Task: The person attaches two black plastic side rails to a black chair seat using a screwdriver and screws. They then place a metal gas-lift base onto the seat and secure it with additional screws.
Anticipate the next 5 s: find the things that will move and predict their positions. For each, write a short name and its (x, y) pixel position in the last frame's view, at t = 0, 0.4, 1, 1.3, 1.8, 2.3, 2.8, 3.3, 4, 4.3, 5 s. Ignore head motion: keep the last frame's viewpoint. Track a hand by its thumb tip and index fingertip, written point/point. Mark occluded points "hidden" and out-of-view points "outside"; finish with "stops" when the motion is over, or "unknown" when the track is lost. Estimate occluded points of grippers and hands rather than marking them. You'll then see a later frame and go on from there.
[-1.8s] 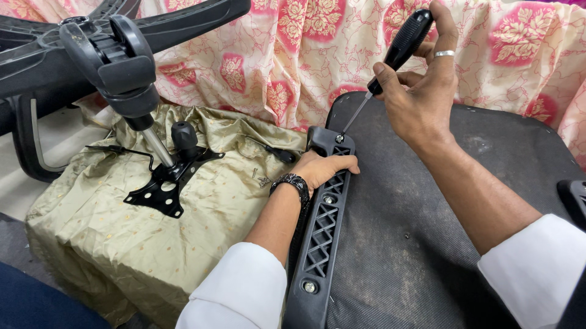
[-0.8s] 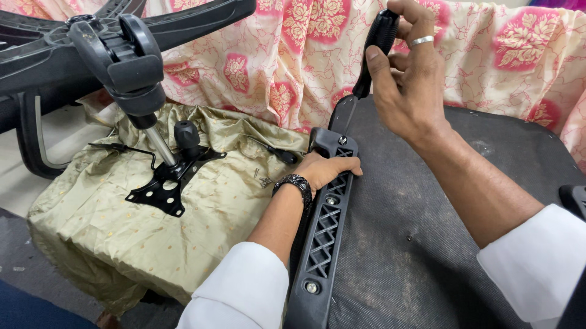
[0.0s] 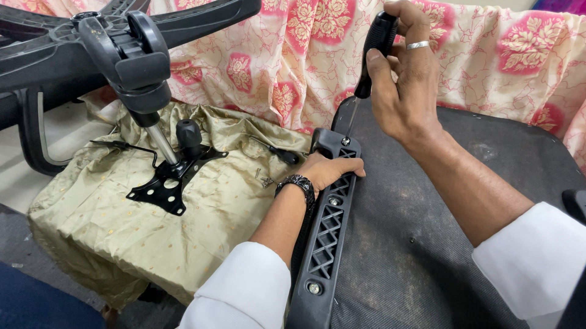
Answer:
black-handled screwdriver: (368, 73) (367, 73) (365, 74) (364, 75) (361, 74) (361, 76) (357, 77) (360, 77) (357, 78) (362, 78) (365, 78)
right hand: (374, 53)/(389, 6) (373, 54)/(392, 15) (357, 56)/(386, 20) (360, 43)/(386, 17) (364, 53)/(382, 16) (357, 53)/(381, 17) (353, 57)/(374, 16) (362, 58)/(384, 13) (350, 58)/(375, 17) (353, 59)/(379, 15) (355, 61)/(378, 15)

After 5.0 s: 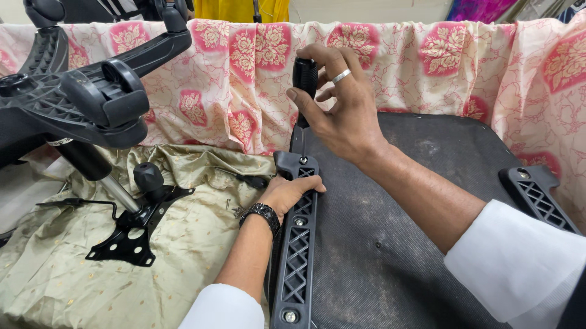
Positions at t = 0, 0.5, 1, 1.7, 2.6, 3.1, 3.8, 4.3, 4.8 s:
right hand: (292, 92)/(302, 51) (296, 87)/(310, 52) (293, 82)/(308, 49) (300, 81)/(305, 47) (306, 85)/(313, 50) (304, 82)/(318, 45) (302, 76)/(309, 44) (299, 74)/(308, 44) (300, 81)/(313, 50)

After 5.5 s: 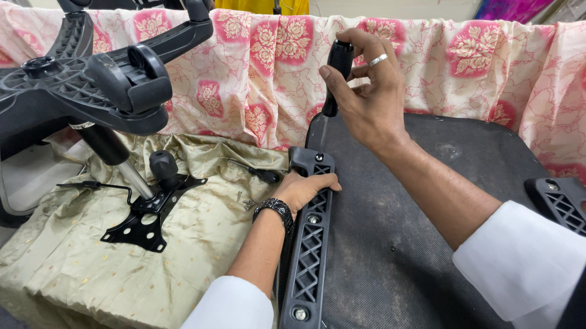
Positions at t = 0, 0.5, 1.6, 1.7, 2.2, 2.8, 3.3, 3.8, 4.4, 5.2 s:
right hand: (326, 69)/(341, 36) (326, 75)/(337, 34) (323, 78)/(340, 39) (326, 77)/(340, 37) (328, 77)/(337, 38) (337, 72)/(343, 39) (332, 71)/(343, 39) (329, 71)/(339, 40) (326, 74)/(337, 44) (330, 72)/(348, 44)

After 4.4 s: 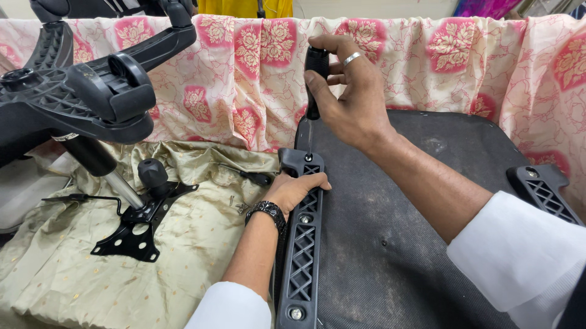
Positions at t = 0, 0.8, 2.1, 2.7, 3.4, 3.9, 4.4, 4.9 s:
right hand: (308, 76)/(316, 46) (312, 73)/(328, 45) (319, 71)/(324, 43) (313, 76)/(322, 48) (313, 75)/(321, 44) (307, 77)/(322, 49) (311, 75)/(318, 47) (304, 79)/(317, 49)

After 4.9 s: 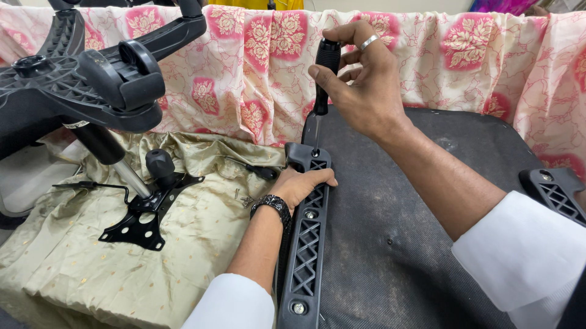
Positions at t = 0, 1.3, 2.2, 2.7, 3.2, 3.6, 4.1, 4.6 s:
black-handled screwdriver: (323, 93) (321, 95) (325, 94) (326, 94) (318, 92) (314, 93) (305, 93) (311, 95)
left hand: (332, 181)/(326, 176) (333, 182)/(326, 179) (334, 179)/(318, 185) (335, 178)/(314, 184) stops
right hand: (316, 71)/(331, 41) (309, 72)/(326, 42) (325, 64)/(337, 38) (320, 67)/(339, 44) (315, 69)/(321, 35) (304, 71)/(317, 42) (297, 68)/(300, 34) (302, 73)/(310, 44)

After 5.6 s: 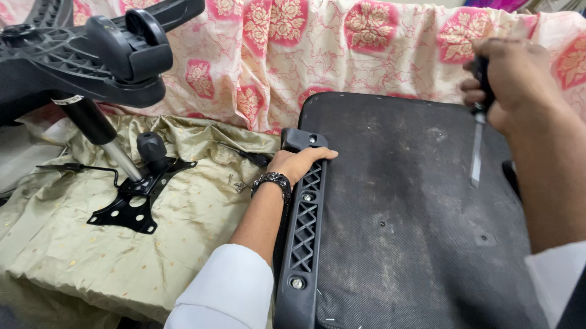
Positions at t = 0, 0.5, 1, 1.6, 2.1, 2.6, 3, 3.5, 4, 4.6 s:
black-handled screwdriver: (480, 114) outside outside outside outside outside outside outside (459, 296) (429, 265)
black chair seat with side rails: (421, 203) (427, 212) (429, 212) (415, 210) (411, 209) (411, 215) stops
left hand: (330, 155)/(311, 162) (336, 190)/(322, 179) (318, 190)/(310, 177) (311, 185)/(302, 179) (305, 177)/(243, 151) (416, 268)/(394, 204) (354, 260)/(324, 213) (410, 305)/(403, 294) (351, 246)/(349, 241) (138, 154)/(95, 154)
right hand: (481, 47)/(483, 53) (551, 220)/outside (544, 207)/(562, 237) (529, 206)/(556, 243) (564, 216)/(573, 239) (540, 249)/(543, 255) (585, 286)/(580, 299) (508, 290)/(490, 265) (416, 236)/(412, 211) (372, 204)/(374, 202)

